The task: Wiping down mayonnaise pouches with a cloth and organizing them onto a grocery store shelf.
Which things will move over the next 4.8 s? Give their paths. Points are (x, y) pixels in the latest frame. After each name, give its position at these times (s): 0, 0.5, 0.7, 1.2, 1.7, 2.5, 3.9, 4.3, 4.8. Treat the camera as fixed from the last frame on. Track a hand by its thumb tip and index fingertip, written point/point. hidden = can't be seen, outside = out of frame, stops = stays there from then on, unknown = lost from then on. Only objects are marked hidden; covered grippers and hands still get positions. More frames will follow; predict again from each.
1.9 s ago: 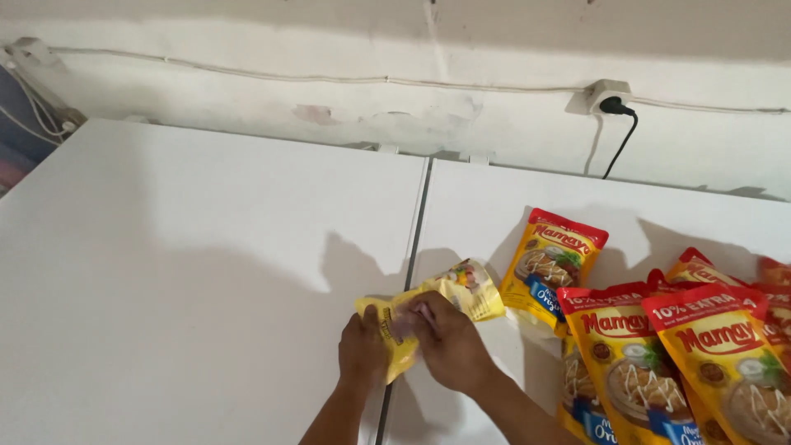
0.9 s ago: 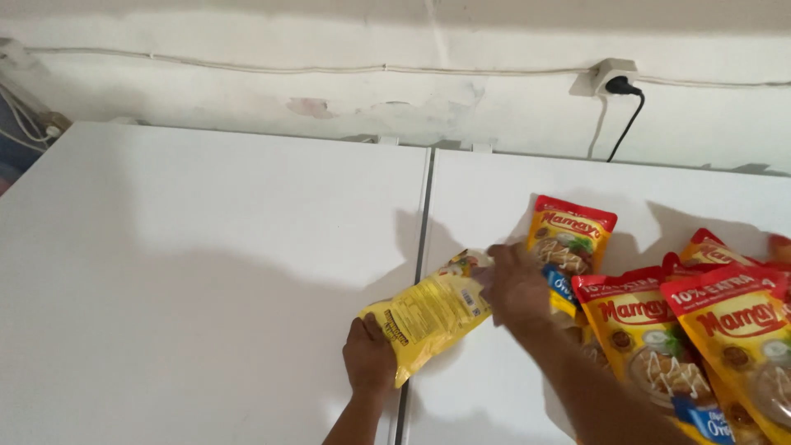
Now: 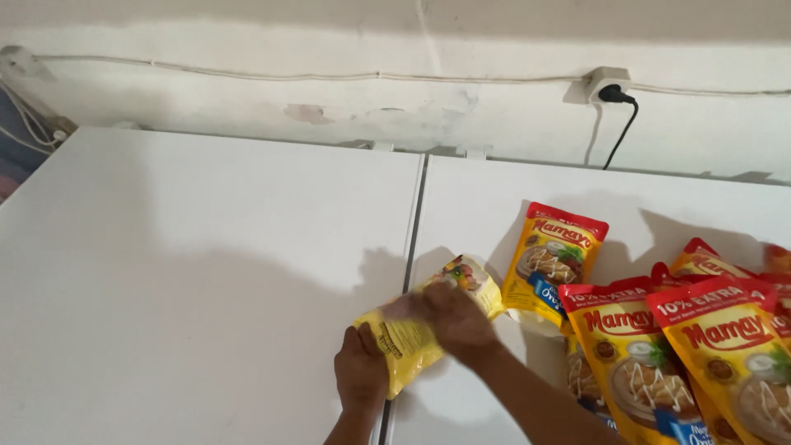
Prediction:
yellow Sweet Mayonnaise pouch: (426, 321) (464, 301) (585, 309) (713, 324) outside hidden hidden hidden hidden
pale pink cloth: (408, 308) (523, 391) stops
left hand: (367, 328)/(371, 345) (413, 263)/(431, 272) (529, 227)/(544, 255) (710, 332)/(672, 300) outside unknown
right hand: (417, 316)/(415, 314) (505, 363)/(523, 324) (525, 339)/(566, 281) (671, 302)/(644, 305) outside unknown

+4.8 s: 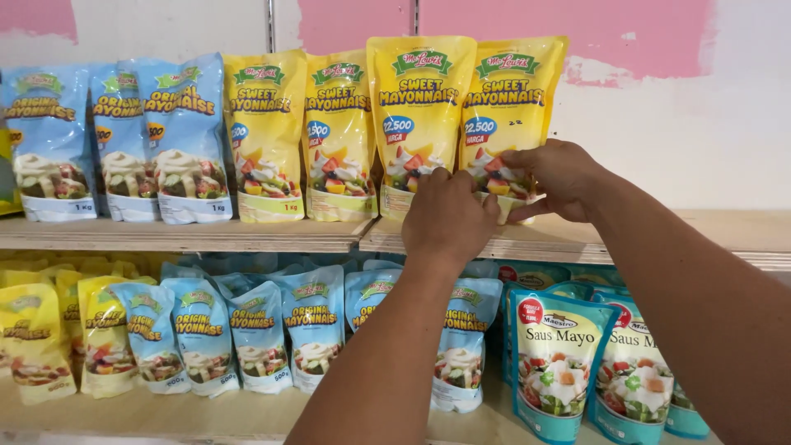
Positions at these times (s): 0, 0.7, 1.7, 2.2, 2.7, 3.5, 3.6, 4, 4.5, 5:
yellow Sweet Mayonnaise pouch: (508, 127) (512, 130) (541, 131) (541, 131) hidden hidden hidden hidden hidden hidden
left hand: (492, 198)/(469, 193) (492, 200)/(456, 185) (505, 247)/(496, 228) outside outside outside outside outside outside outside
right hand: (506, 153)/(502, 158) (500, 188)/(510, 171) (653, 417)/(672, 332) outside outside outside outside outside outside outside

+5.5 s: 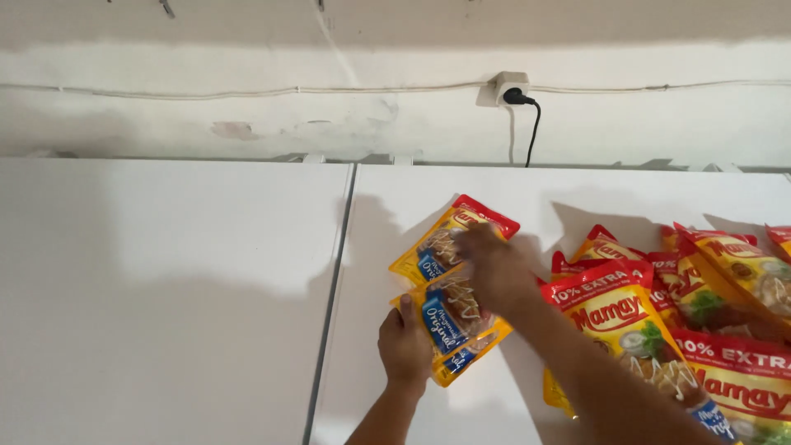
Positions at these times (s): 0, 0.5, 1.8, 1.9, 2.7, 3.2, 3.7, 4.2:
pale pink cloth: (472, 244) (492, 241) (552, 264) (569, 250) (511, 243) (515, 234) (498, 233) (504, 258)
red and yellow Mamayo pouch: (462, 304) (460, 296) (479, 274) (488, 289) (473, 288) (475, 296) (471, 294) (463, 293)
left hand: (406, 295)/(425, 311) (401, 286)/(421, 297) (447, 296)/(431, 310) (431, 268)/(428, 290) (418, 284)/(428, 296) (424, 294)/(434, 311) (422, 287)/(431, 303) (428, 276)/(404, 282)
right hand: (465, 270)/(454, 251) (482, 265)/(473, 253) (520, 253)/(529, 252) (513, 218)/(533, 232) (500, 253)/(506, 235) (498, 252)/(505, 235) (481, 246)/(478, 232) (515, 292)/(509, 266)

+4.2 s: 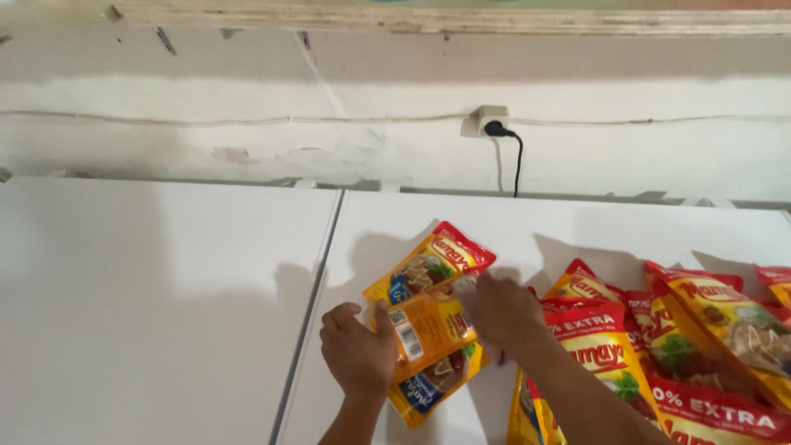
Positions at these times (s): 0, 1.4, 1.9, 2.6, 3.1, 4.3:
red and yellow Mamayo pouch: (435, 324) (591, 341) (716, 206) hidden hidden hidden
left hand: (390, 307)/(368, 312) (607, 375)/(589, 337) outside/(762, 189) unknown
right hand: (480, 328)/(477, 300) (638, 234)/(570, 261) outside/(720, 158) unknown

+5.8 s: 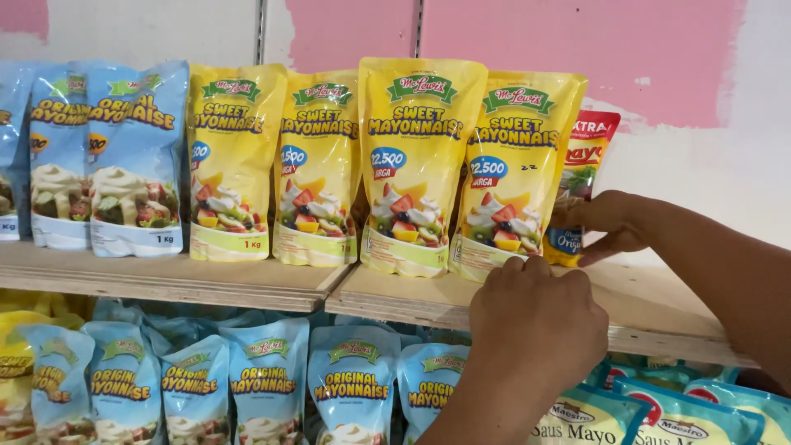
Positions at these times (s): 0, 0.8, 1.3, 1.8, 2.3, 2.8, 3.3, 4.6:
red and yellow Mamayo pouch: (576, 188) (579, 191) (579, 190) (567, 189) (573, 188) (568, 190) (566, 190) (557, 191)
right hand: (555, 218)/(556, 220) (537, 226)/(546, 211) (534, 217)/(549, 204) (574, 187)/(589, 175) (572, 208)/(567, 203) (578, 194)/(574, 195) (578, 194)/(577, 201) (592, 266)/(589, 254)

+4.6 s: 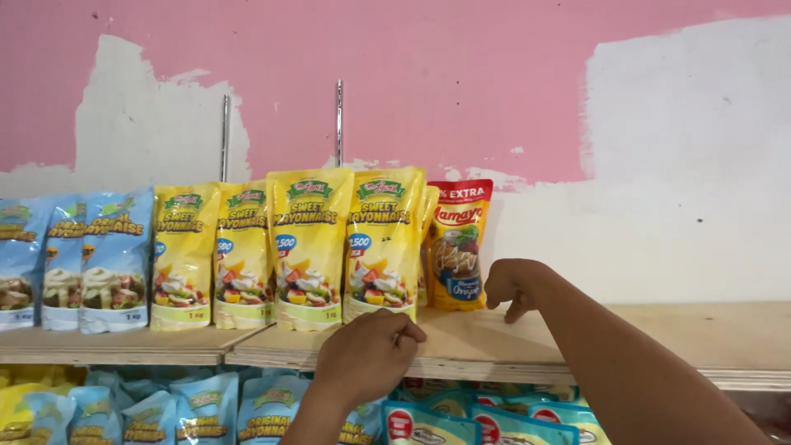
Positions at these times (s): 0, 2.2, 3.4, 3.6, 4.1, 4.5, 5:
left hand: (409, 337)/(415, 342) outside outside outside unknown

